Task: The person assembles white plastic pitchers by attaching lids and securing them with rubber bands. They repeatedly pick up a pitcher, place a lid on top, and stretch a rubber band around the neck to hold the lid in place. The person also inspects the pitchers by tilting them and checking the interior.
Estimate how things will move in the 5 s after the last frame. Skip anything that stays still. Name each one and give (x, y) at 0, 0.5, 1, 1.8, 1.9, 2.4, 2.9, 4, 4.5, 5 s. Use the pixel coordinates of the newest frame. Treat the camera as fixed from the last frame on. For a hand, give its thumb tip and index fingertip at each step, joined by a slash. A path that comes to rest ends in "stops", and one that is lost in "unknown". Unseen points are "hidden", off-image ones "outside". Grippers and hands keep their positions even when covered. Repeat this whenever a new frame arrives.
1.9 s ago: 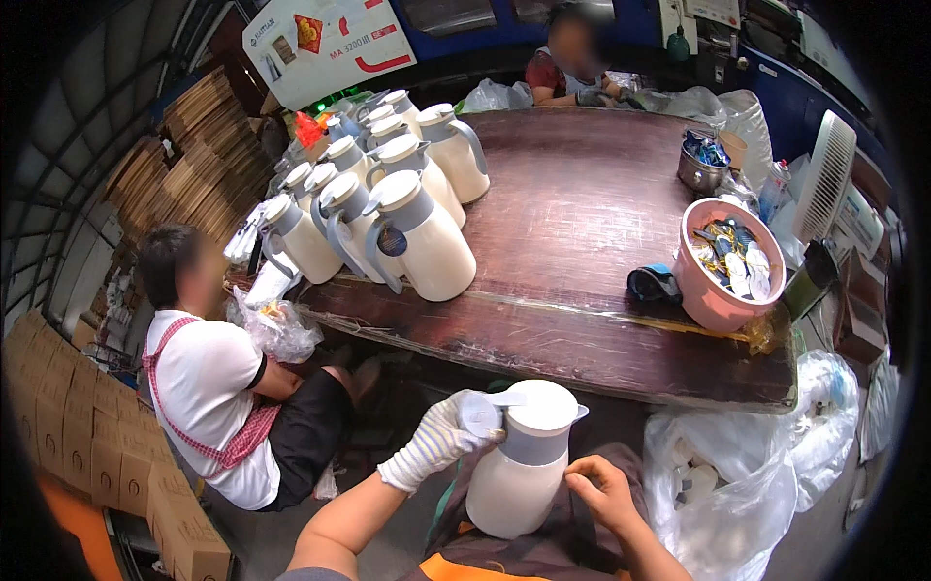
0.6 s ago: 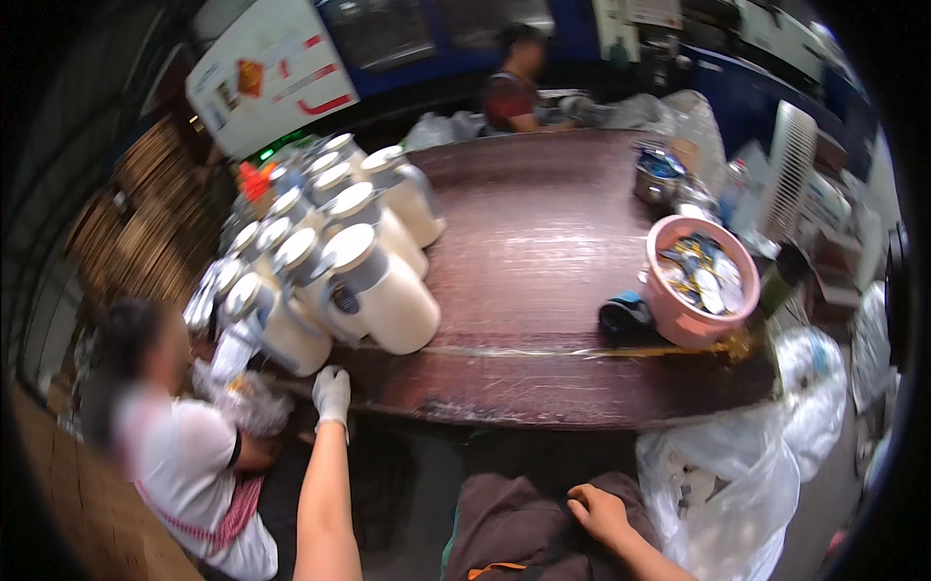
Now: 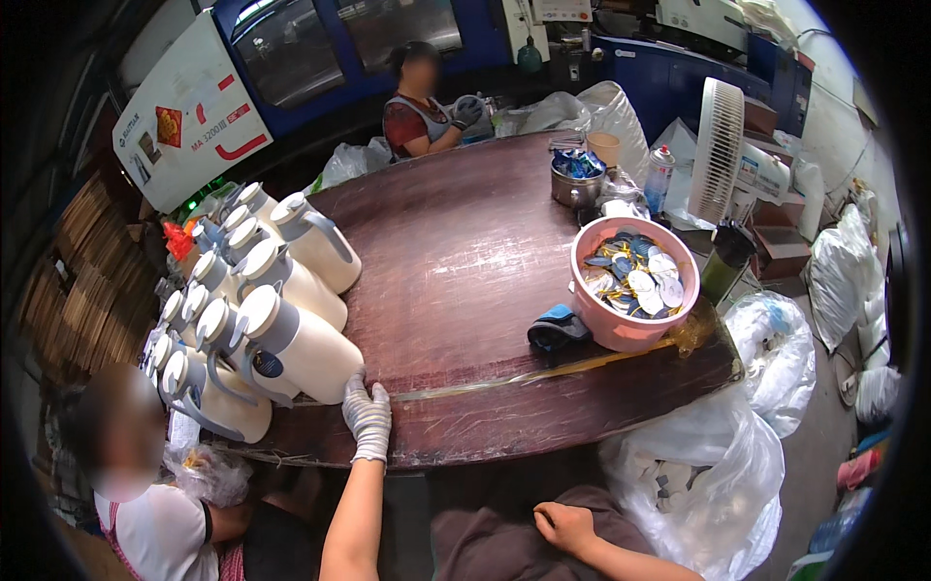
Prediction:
white pitcher with grey handle: hidden hidden hidden hidden hidden hidden (425, 142) (486, 389) (490, 537) (512, 514)
left hand: (377, 386)/(362, 370) (373, 387)/(370, 375) (380, 387)/(382, 377) (381, 387)/(382, 376) (380, 387)/(382, 376) (380, 387)/(382, 377) (378, 383)/(377, 376) (416, 394)/(385, 364) (479, 518)/(467, 494) (507, 510)/(503, 484)
right hand: (538, 516)/(539, 513) (538, 516)/(538, 511) (538, 515)/(538, 508) (539, 516)/(538, 499) (537, 515)/(535, 499) (537, 515)/(535, 509) (537, 515)/(536, 509) (488, 409)/(492, 365) (663, 473)/(665, 465) (646, 501)/(650, 491)

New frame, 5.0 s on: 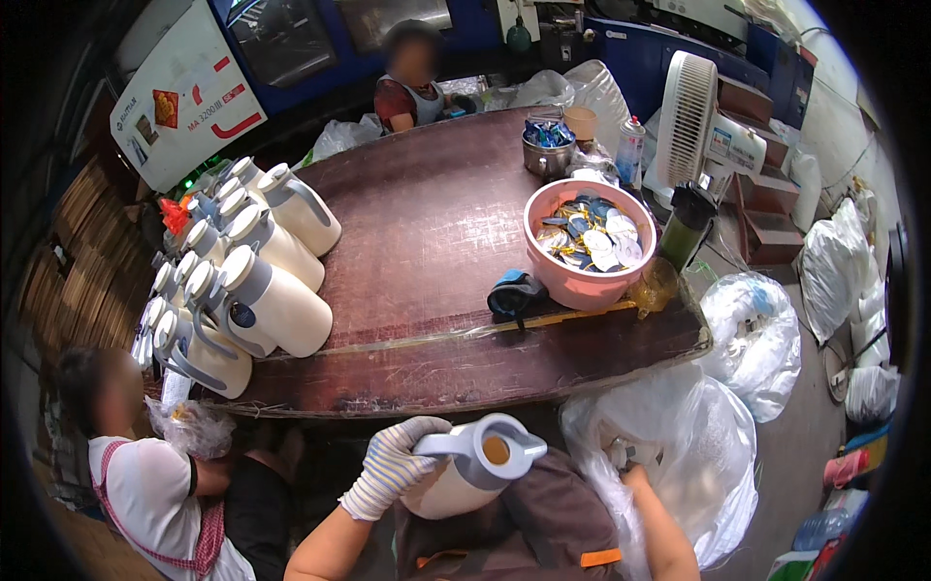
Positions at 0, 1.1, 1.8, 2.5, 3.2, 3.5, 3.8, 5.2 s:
white pitcher with grey handle: (465, 468) (464, 484) (491, 481) (493, 497) (464, 445) (467, 448) (470, 450) (475, 448)
white pitcher lid with grey lever: hidden (500, 462) (524, 426) (522, 437) (457, 389) (458, 389) (462, 389) (479, 391)
round blue and white tag with gold elastic: hidden hidden hidden hidden (599, 247) (590, 299) (501, 442) (458, 456)
left hand: (451, 456)/(447, 430) (450, 479)/(456, 453) (503, 504)/(499, 473) (481, 509)/(487, 505) (467, 471)/(475, 460) (435, 448)/(469, 455) (448, 454)/(466, 445) (455, 475)/(446, 461)
right hand: (616, 473)/(622, 464) (489, 500)/(475, 445) (509, 430)/(520, 403) (511, 448)/(504, 416) (595, 236)/(594, 219) (604, 289)/(600, 272) (512, 434)/(505, 430) (467, 493)/(457, 467)

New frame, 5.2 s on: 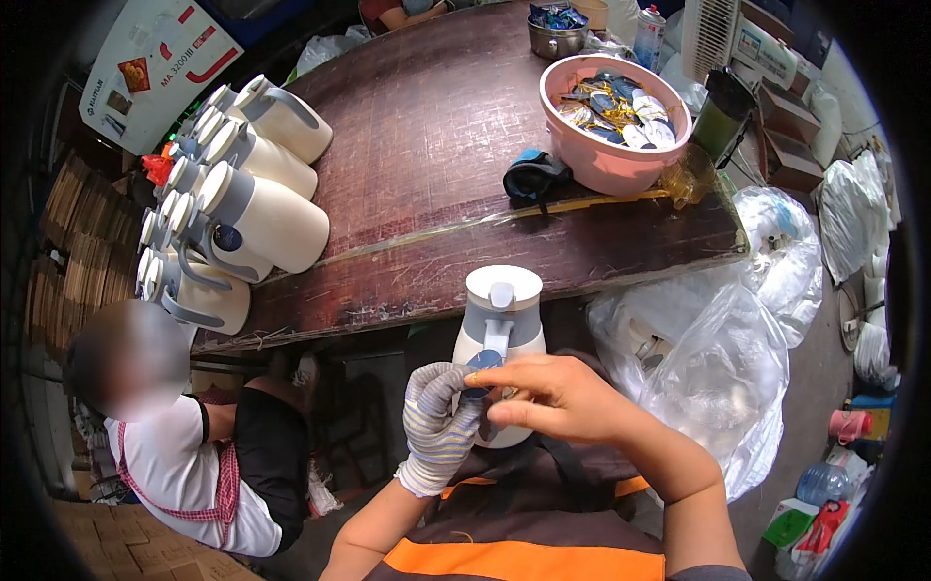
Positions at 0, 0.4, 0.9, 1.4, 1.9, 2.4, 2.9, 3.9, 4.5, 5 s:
white pitcher with grey handle: (499, 356) (494, 362) (498, 383) (491, 376) (495, 376) (479, 376) (473, 397) (224, 301) stops
white pitcher with grey handle: (271, 218) (271, 218) (271, 218) (271, 218) (271, 218) (271, 218) (271, 218) (271, 218) (271, 218) (291, 219)
white pitcher lid with grey lever: (503, 286) (493, 293) (502, 310) (485, 301) (490, 303) (442, 298) (440, 325) (172, 281) stops
round blue and white tag with gold elastic: (483, 369) (486, 371) (504, 354) (480, 357) (478, 344) (550, 330) (527, 378) hidden hidden hidden
white pitcher lid with grey lever: (215, 186) (215, 186) (215, 186) (215, 186) (215, 186) (215, 186) (215, 186) (215, 186) (215, 186) (238, 173)
left hand: (479, 392)/(469, 376) (491, 391)/(485, 358) (496, 385)/(485, 369) (479, 380)/(475, 363) (490, 378)/(484, 362) (438, 370)/(438, 359) (439, 389)/(454, 374) (291, 301)/(270, 300) (334, 265)/(317, 246) (261, 181)/(232, 158)
right hand: (496, 418)/(482, 384) (499, 423)/(496, 373) (541, 364)/(516, 356) (519, 376)/(494, 359) (504, 355)/(496, 339) (572, 337)/(550, 325) (543, 383)/(529, 377) (529, 417)/(519, 400) (547, 383)/(538, 378) (545, 369)/(534, 369)

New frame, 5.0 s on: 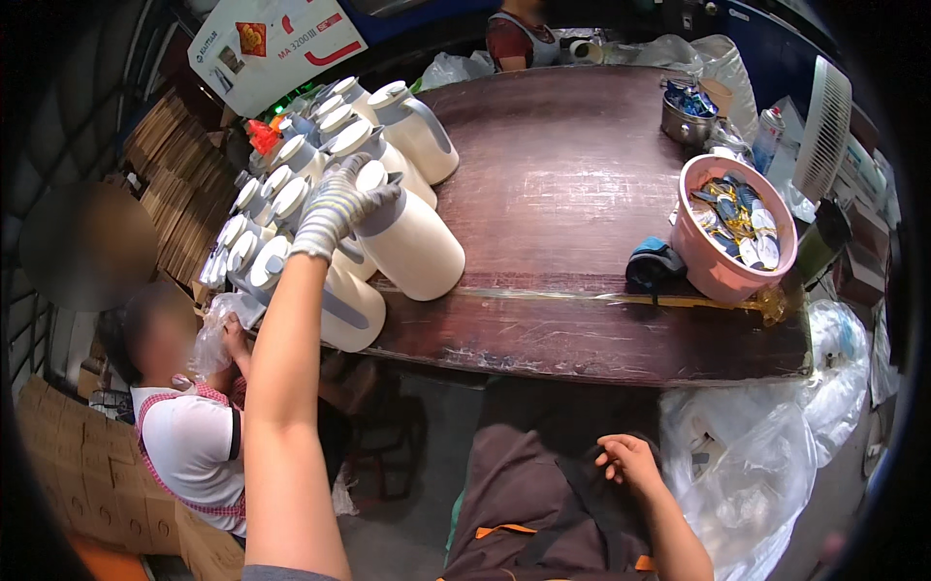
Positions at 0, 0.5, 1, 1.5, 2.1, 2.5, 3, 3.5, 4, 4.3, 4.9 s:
white pitcher with grey handle: (410, 238) (522, 478) (527, 495) (529, 496) (530, 496) (530, 497) (505, 484) (557, 415) (568, 425) (558, 439) (564, 461)
round grey pitcher base cap: hidden hidden hidden hidden hidden hidden hidden (658, 425) (664, 440) (644, 447) (670, 483)
white pitcher lid with grey lever: (371, 179) (508, 396) (523, 419) (527, 418) (527, 415) (526, 415) (460, 408) (441, 382) (454, 400) (446, 432) (445, 433)
left hand: (394, 194)/(365, 160) (530, 413)/(524, 376) (549, 439)/(538, 404) (552, 434)/(541, 404) (552, 436)/(541, 401) (550, 426)/(542, 408) (481, 419)/(477, 395) (451, 386)/(459, 352) (469, 420)/(476, 362) (457, 391)/(484, 388) (462, 484)/(458, 381)
right hand: (609, 446)/(599, 443) (542, 503)/(563, 427) (549, 508)/(562, 449) (547, 507)/(564, 449) (549, 504)/(563, 447) (549, 505)/(564, 448) (598, 497)/(601, 473) (633, 450)/(627, 431) (662, 421)/(635, 417) (637, 473)/(649, 414) (650, 458)/(630, 452)

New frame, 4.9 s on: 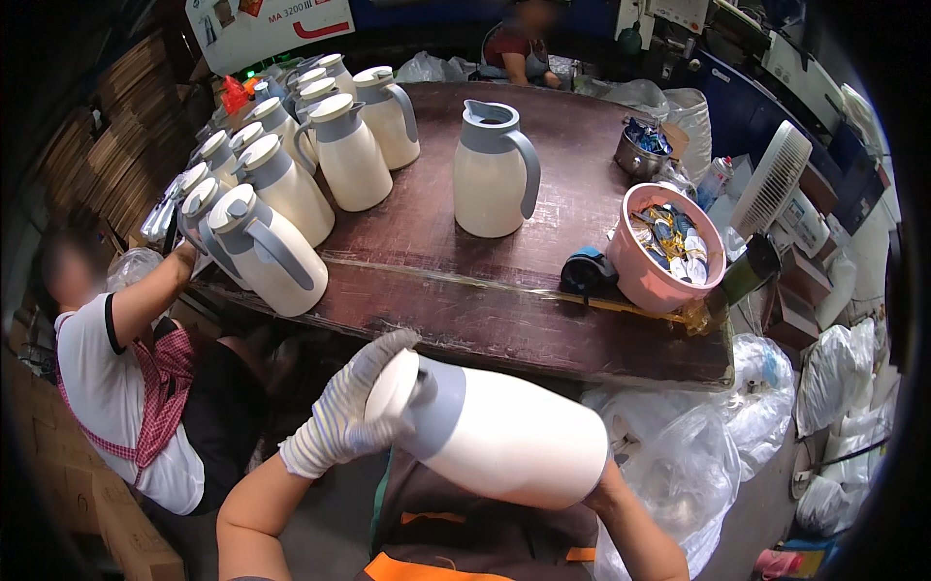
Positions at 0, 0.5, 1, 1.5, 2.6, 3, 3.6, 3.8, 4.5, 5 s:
white pitcher with grey handle: (499, 433) (489, 396) (496, 413) (457, 407) (477, 418) (495, 412) (520, 425) (517, 452) (546, 434) (577, 419)
round grey pitcher base cap: (605, 453) (599, 406) (596, 436) (596, 421) (619, 332) stops
white pitcher lid with grey lever: (391, 388) (357, 365) (383, 373) (348, 384) (361, 387) (389, 382) (422, 396) (413, 441) (447, 408) (491, 294)
left hand: (413, 433)/(409, 337) (370, 375)/(385, 333) (396, 401)/(396, 329) (357, 344)/(382, 351) (377, 348)/(400, 358) (411, 419)/(411, 338) (438, 441)/(447, 343) (446, 401)/(438, 365) (430, 384)/(459, 404) (507, 315)/(486, 261)
right hand: (578, 440)/(556, 437) (598, 424)/(583, 398) (577, 424)/(554, 417) (586, 433)/(593, 395) (499, 481)/(492, 456) (572, 420)/(558, 398) (604, 431)/(588, 409) (586, 466)/(577, 450) (603, 469)/(595, 461) (652, 442)/(629, 425)

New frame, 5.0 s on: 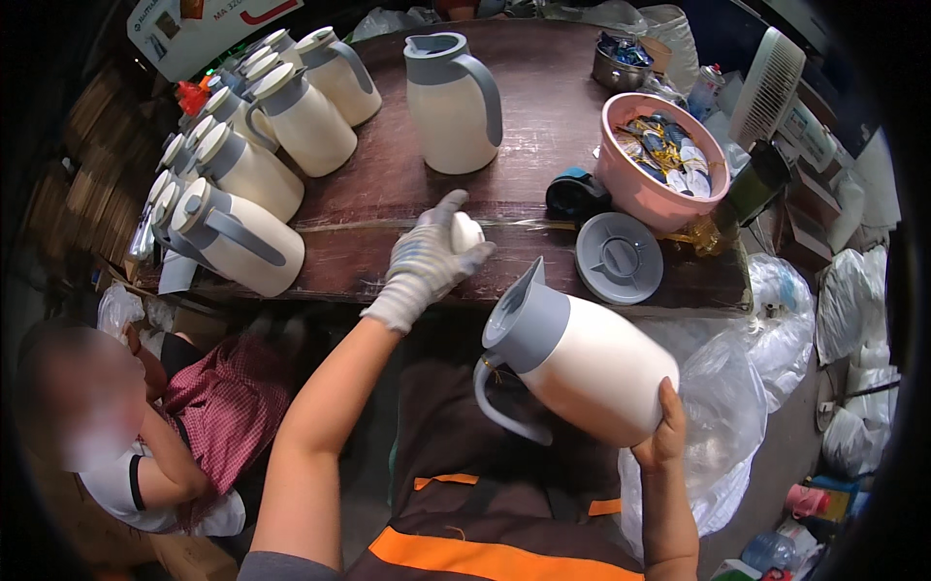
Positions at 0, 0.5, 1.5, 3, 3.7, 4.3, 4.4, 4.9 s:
white pitcher with grey handle: (582, 360) (548, 348) (554, 348) (530, 373) (527, 369) (529, 353) (516, 347) (469, 365)
white pitcher lid with grey lever: (463, 234) (483, 225) stops
left hand: (486, 254)/(456, 200) (472, 337)/(465, 310) (424, 344)/(436, 320) (391, 351)/(408, 344) (391, 356)/(411, 344) (401, 353)/(417, 311) (395, 350)/(414, 318) (389, 347)/(417, 337)
right hand: (667, 382)/(641, 362) (636, 378)/(605, 359) (627, 417)/(620, 379) (551, 480)/(560, 443) (542, 477)/(550, 442) (567, 436)/(580, 389) (547, 430)/(559, 381) (460, 462)/(454, 459)

